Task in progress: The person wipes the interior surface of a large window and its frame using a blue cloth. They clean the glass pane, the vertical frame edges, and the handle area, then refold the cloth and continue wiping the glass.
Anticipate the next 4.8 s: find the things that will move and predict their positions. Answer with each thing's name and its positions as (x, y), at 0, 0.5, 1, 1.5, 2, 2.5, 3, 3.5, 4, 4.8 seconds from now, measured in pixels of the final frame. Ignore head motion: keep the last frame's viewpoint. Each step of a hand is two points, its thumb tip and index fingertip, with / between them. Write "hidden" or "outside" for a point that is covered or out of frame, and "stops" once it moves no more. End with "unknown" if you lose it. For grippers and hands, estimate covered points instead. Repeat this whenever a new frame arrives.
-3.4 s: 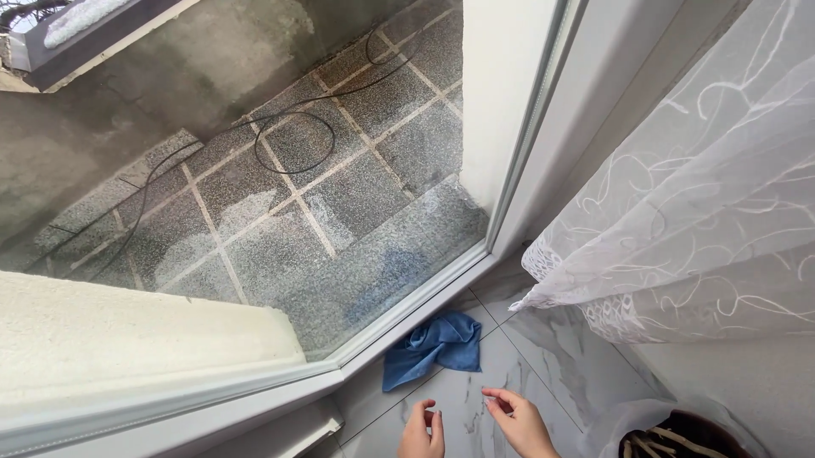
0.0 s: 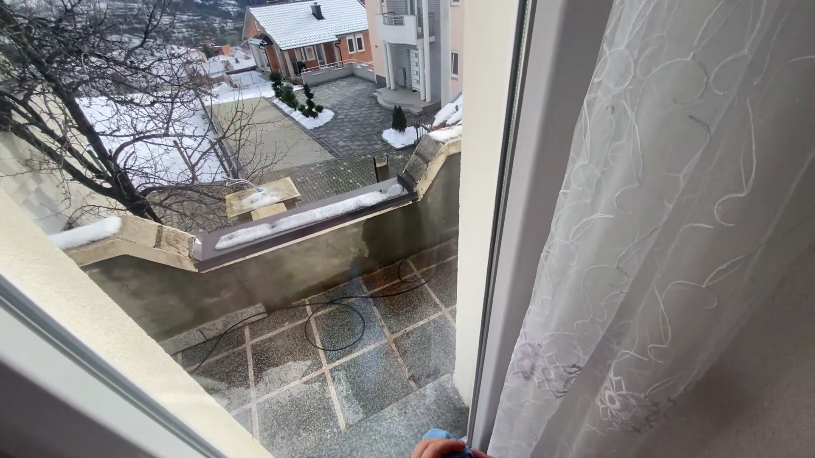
blue cloth: hidden (420, 388) (447, 350) (422, 213) (389, 137) (423, 284) (423, 360) (450, 86) (449, 218) (432, 356)

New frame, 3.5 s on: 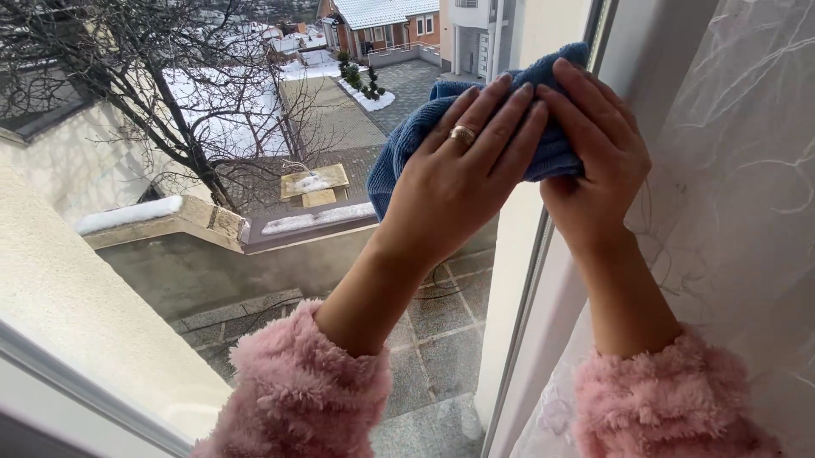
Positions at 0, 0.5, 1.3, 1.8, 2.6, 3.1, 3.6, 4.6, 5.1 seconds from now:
blue cloth: (490, 134) (478, 271) (448, 394) (364, 413) (112, 308) (175, 356) (218, 433) (122, 402) (71, 389)
left hand: (515, 149)/(537, 120) (495, 287)/(514, 260) (477, 413)/(492, 396) (394, 440)/(402, 428) (100, 327)/(116, 298) (159, 386)/(182, 348) (212, 443)/(224, 430) (126, 445)/(114, 415) (77, 448)/(56, 409)
right hand: (545, 128)/(537, 104) (507, 279)/(516, 252) (479, 420)/(489, 390) outside/(410, 418) (173, 330)/(133, 289) (211, 377)/(192, 340) (270, 420)/(230, 419) (99, 425)/(76, 420) (35, 391)/(29, 400)

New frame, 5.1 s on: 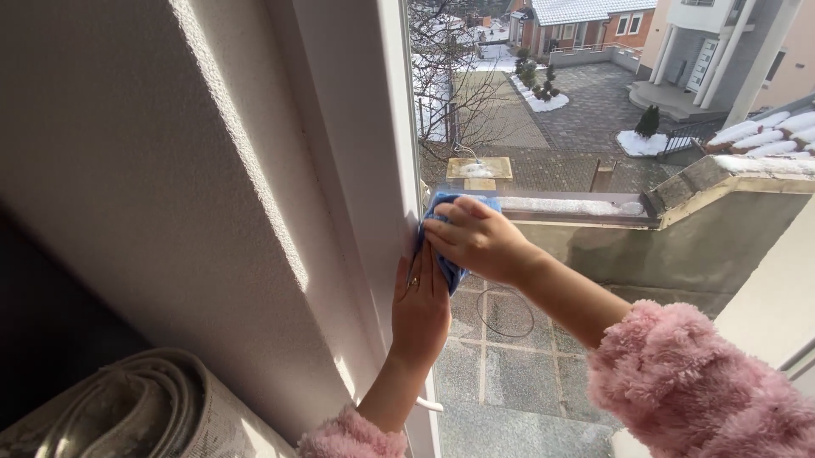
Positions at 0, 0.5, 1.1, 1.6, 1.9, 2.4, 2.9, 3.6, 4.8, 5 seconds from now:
blue cloth: (448, 235) (448, 114) (459, 343) (567, 297) (633, 328) (490, 309) (537, 306) (694, 42) (641, 215) (655, 204)
left hand: (433, 275)/(437, 245) (424, 182)/(426, 146) (460, 397)/(463, 368) (553, 340)/(561, 309) (635, 349)/(656, 335) (494, 326)/(509, 318) (535, 317)/(552, 299) (691, 39)/outside (639, 251)/(661, 204) (638, 223)/(669, 198)
right hand: (436, 228)/(430, 232) (421, 109)/(416, 111) (447, 355)/(449, 358) (563, 296)/(552, 289) (686, 342)/(668, 322) (512, 351)/(520, 320) (573, 310)/(557, 290) (745, 27)/outside (661, 245)/(670, 197) (678, 219)/(672, 190)

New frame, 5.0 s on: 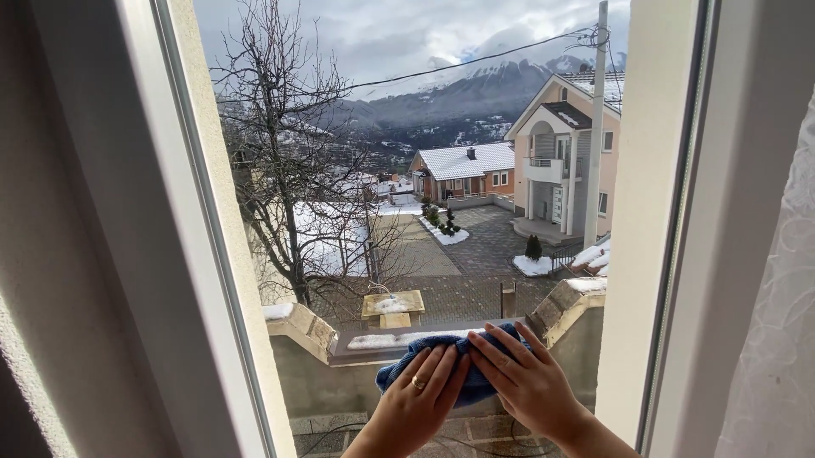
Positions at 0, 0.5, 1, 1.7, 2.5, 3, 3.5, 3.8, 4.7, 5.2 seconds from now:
blue cloth: (461, 364) (484, 147) (494, 400) (397, 157) (372, 353) (324, 213) (355, 435) (307, 259) (259, 333) (360, 424)
left hand: (453, 384)/(467, 359) (480, 146)/(499, 115) (492, 414)/(501, 392) (381, 163)/(403, 131) (368, 355)/(381, 333) (298, 234)/(323, 191) (351, 434)/(361, 416) (305, 256)/(312, 239) (248, 350)/(249, 317) outside/(346, 427)
right hand: (484, 374)/(468, 351) (523, 138)/(512, 110) (528, 404)/(509, 384) (434, 155)/(420, 129) (406, 344)/(391, 329) (368, 211)/(339, 185) (393, 426)/(371, 412) (357, 264)/(331, 244) (303, 322)/(262, 310) (368, 406)/(350, 404)

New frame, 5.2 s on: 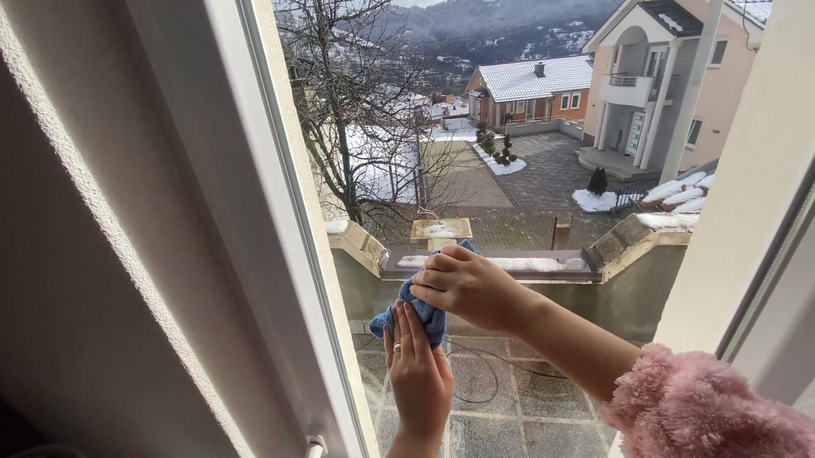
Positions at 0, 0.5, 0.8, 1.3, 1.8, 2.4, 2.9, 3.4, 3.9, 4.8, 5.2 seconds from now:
blue cloth: (423, 308) (610, 262) (669, 283) (635, 336) (542, 266) (385, 281) (403, 394) (430, 437) (432, 236) (446, 409) (416, 299)
left hand: (434, 339)/(410, 309) (599, 310)/(598, 277) (650, 313)/(681, 284) (657, 352)/(669, 343) (550, 278)/(559, 276) (385, 290)/(398, 270) (385, 400)/(397, 385) (401, 442)/(420, 413) (419, 252)/(416, 202) (429, 414)/(436, 399) (396, 303)/(408, 285)
right hand: (431, 293)/(415, 290) (632, 254)/(606, 239) (709, 279)/(698, 258) (657, 361)/(683, 348) (520, 307)/(552, 288) (415, 311)/(411, 281) (433, 401)/(412, 384) (457, 445)/(440, 405) (456, 245)/(436, 230) (464, 414)/(443, 401) (449, 305)/(413, 284)

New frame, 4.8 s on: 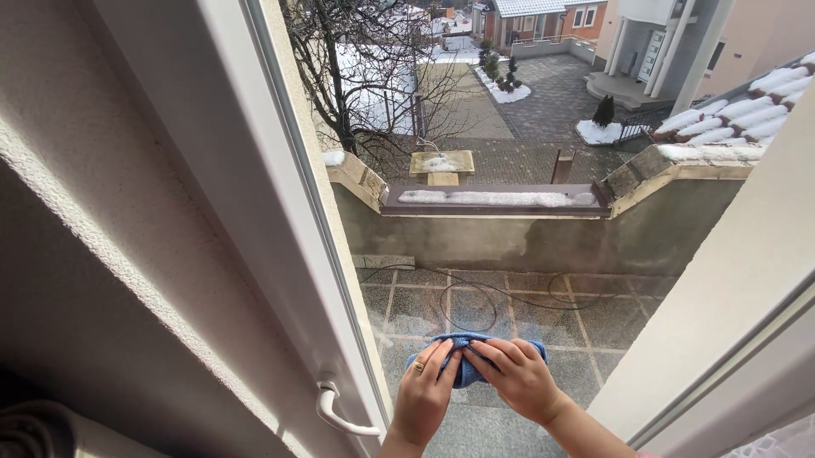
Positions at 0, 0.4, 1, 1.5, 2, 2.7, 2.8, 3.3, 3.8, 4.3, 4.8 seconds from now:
blue cloth: (469, 356) (447, 241) (413, 266) (415, 294) (327, 17) (406, 349) (408, 336) (500, 14) (497, 320) (562, 258) outside
left hand: (450, 361)/(457, 347) (421, 245)/(438, 224) (378, 281)/(396, 260) (371, 308)/(389, 286) (290, 23)/outside (363, 367)/(376, 345) (361, 356)/(377, 331) (463, 33)/outside (475, 329)/(488, 310) (547, 258)/(556, 243) outside
right hand: (487, 361)/(466, 348) (488, 249)/(444, 223) (437, 278)/(406, 259) (417, 298)/(397, 286) (349, 36)/outside (394, 353)/(380, 345) (398, 341)/(383, 333) (535, 11)/outside (523, 325)/(498, 309) (598, 261)/(569, 240) outside

